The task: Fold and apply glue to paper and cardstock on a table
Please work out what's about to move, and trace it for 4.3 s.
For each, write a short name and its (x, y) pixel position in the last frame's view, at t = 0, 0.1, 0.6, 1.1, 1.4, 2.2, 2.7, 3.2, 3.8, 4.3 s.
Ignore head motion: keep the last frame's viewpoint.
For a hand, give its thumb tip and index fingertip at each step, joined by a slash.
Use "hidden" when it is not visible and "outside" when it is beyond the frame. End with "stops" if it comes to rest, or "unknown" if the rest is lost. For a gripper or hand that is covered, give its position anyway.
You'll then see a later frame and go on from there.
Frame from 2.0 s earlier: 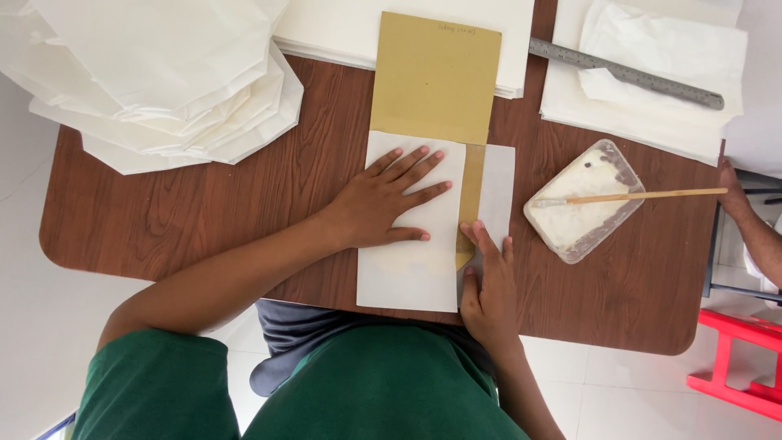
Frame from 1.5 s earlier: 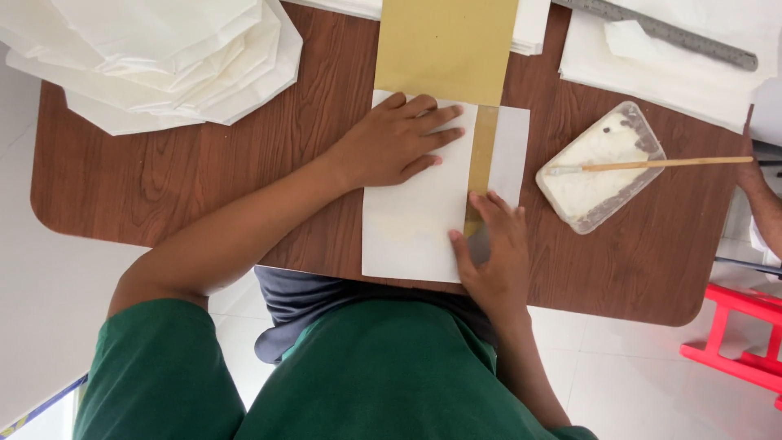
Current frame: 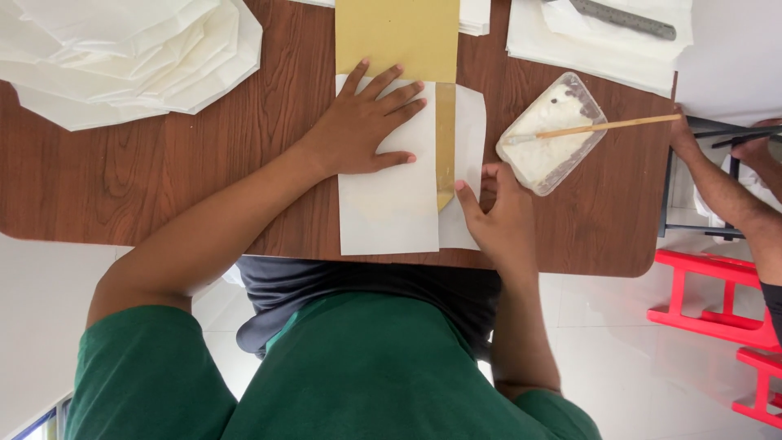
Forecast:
folded white paper sheet: (409, 167) (409, 167) (412, 163) (402, 168) (397, 171) (390, 174) (400, 169) (400, 176) (401, 175) (393, 173)
left hand: (415, 159)/(422, 101) (414, 159)/(422, 103) (413, 139)/(419, 105) (408, 144)/(417, 109) (408, 143)/(416, 110) (410, 142)/(418, 98) (409, 142)/(420, 99) (408, 133)/(405, 104) stops
right hand: (458, 180)/(474, 179) (457, 168)/(476, 180) (461, 111)/(480, 71) (441, 134)/(443, 89) (451, 139)/(463, 82) (440, 152)/(426, 90) (453, 112)/(469, 81) (462, 85)/(455, 61) (460, 98)/(469, 99) (442, 114)/(453, 120)

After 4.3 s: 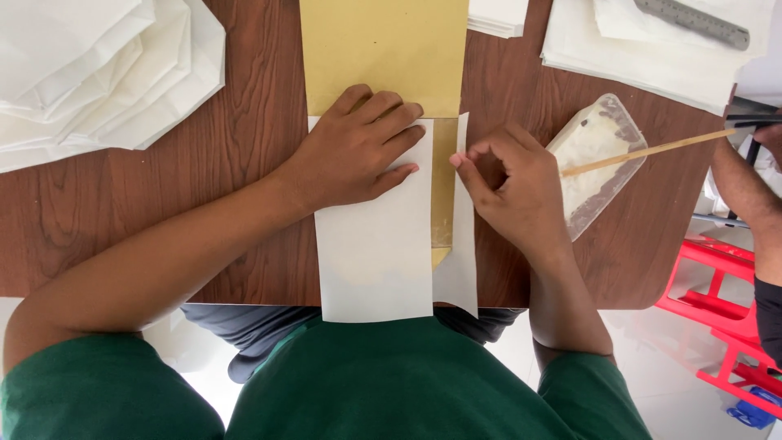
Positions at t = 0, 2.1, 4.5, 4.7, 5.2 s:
folded white paper sheet: (395, 218) (387, 217) (380, 222) (395, 206) (403, 201)
right hand: (458, 153)/(471, 161) (442, 283)/(431, 281) (411, 265)/(461, 233) (461, 236)/(474, 253) (463, 238)/(478, 267)

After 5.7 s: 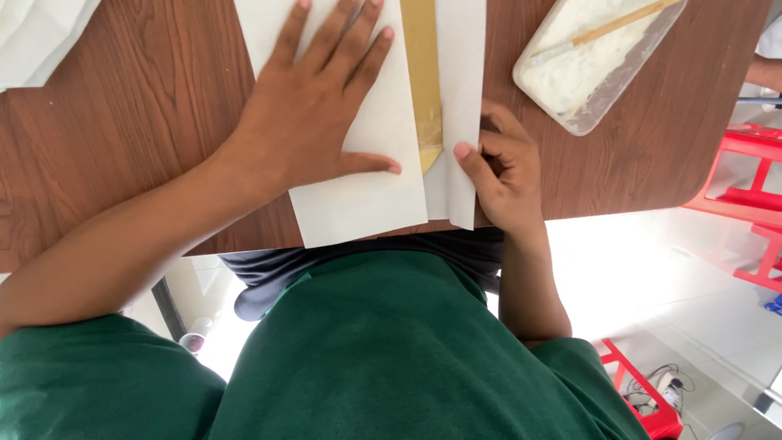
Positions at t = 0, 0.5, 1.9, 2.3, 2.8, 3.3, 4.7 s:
folded white paper sheet: (381, 110) (378, 116) (374, 117) (370, 113) (371, 106) (364, 125) (362, 116)
left hand: (401, 170)/(391, 21) (400, 200)/(429, 60) (407, 130)/outside (405, 132)/(411, 0) (395, 124)/(399, 1) (424, 105)/(379, 15) unknown
right hand: (459, 140)/(472, 171) (454, 140)/(472, 170) (411, 62)/(420, 77) (430, 54)/(419, 71) (428, 234)/(444, 187) (412, 213)/(408, 216) (405, 254)/(396, 198)

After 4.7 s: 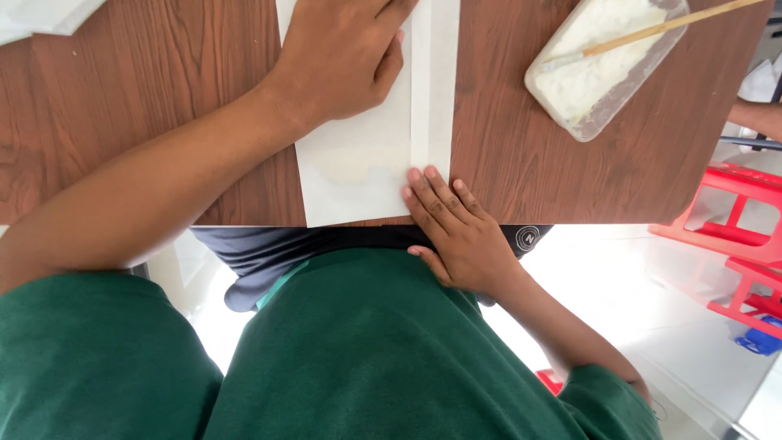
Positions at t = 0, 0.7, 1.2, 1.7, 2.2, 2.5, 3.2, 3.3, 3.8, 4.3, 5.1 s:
wooden glue brush: (654, 29) (654, 29) (654, 29) (647, 7) outside outside outside outside outside outside outside
right hand: (407, 245)/(403, 189) (449, 141)/(453, 66) (696, 86)/(654, 75) outside outside outside/(675, 27) outside/(704, 44) (773, 25)/(707, 35) (780, 17)/(709, 33) outside/(723, 37) outside/(753, 28)

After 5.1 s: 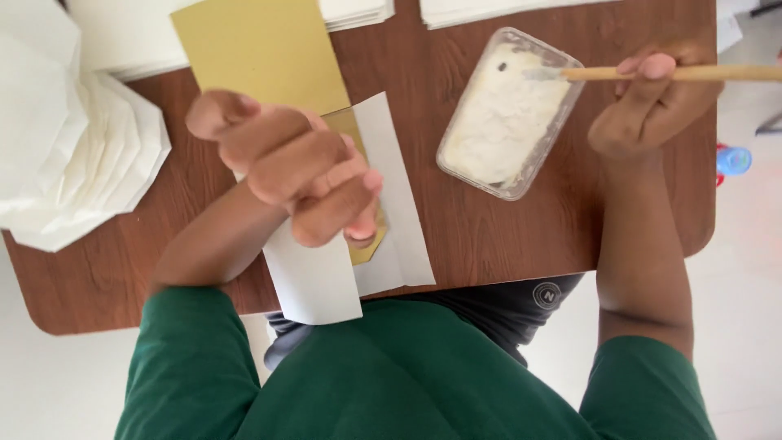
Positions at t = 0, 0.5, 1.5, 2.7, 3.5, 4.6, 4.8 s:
folded white paper sheet: (332, 226) (332, 226) (332, 210) stops
wooden glue brush: (660, 73) (664, 42) (558, 50) (427, 183) (400, 112) (394, 119) (407, 149)
left hand: (360, 214)/(360, 172) (231, 179)/(227, 170) (324, 253)/(307, 172) (326, 192)/(304, 118) (330, 217)/(302, 116) stops
right hand: (665, 60)/(631, 66) (671, 29)/(646, 38) (538, 43)/(532, 42) (371, 162)/(376, 157) (345, 145)/(367, 157) (351, 137)/(369, 152) (335, 140)/(374, 165)

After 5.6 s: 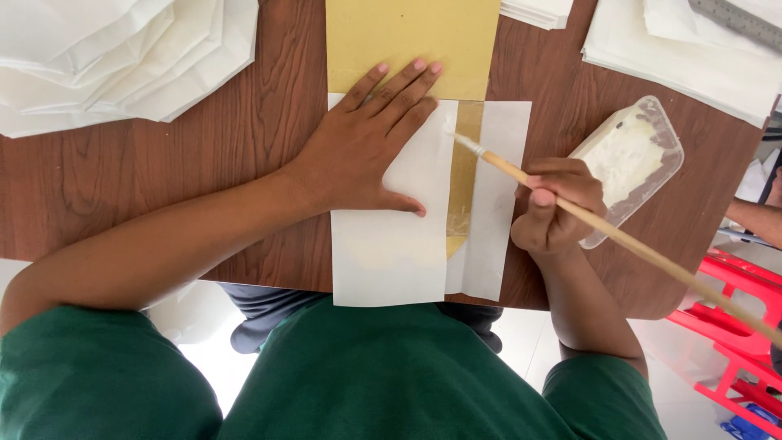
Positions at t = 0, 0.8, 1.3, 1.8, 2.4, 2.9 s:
wooden glue brush: (605, 229) (599, 234) (562, 214) (544, 234) (597, 152) (544, 260)
right hand: (541, 193)/(532, 180) (541, 192)/(535, 181) (510, 163)/(510, 155) (498, 189)/(496, 182) (529, 159)/(517, 168) (490, 204)/(498, 197)

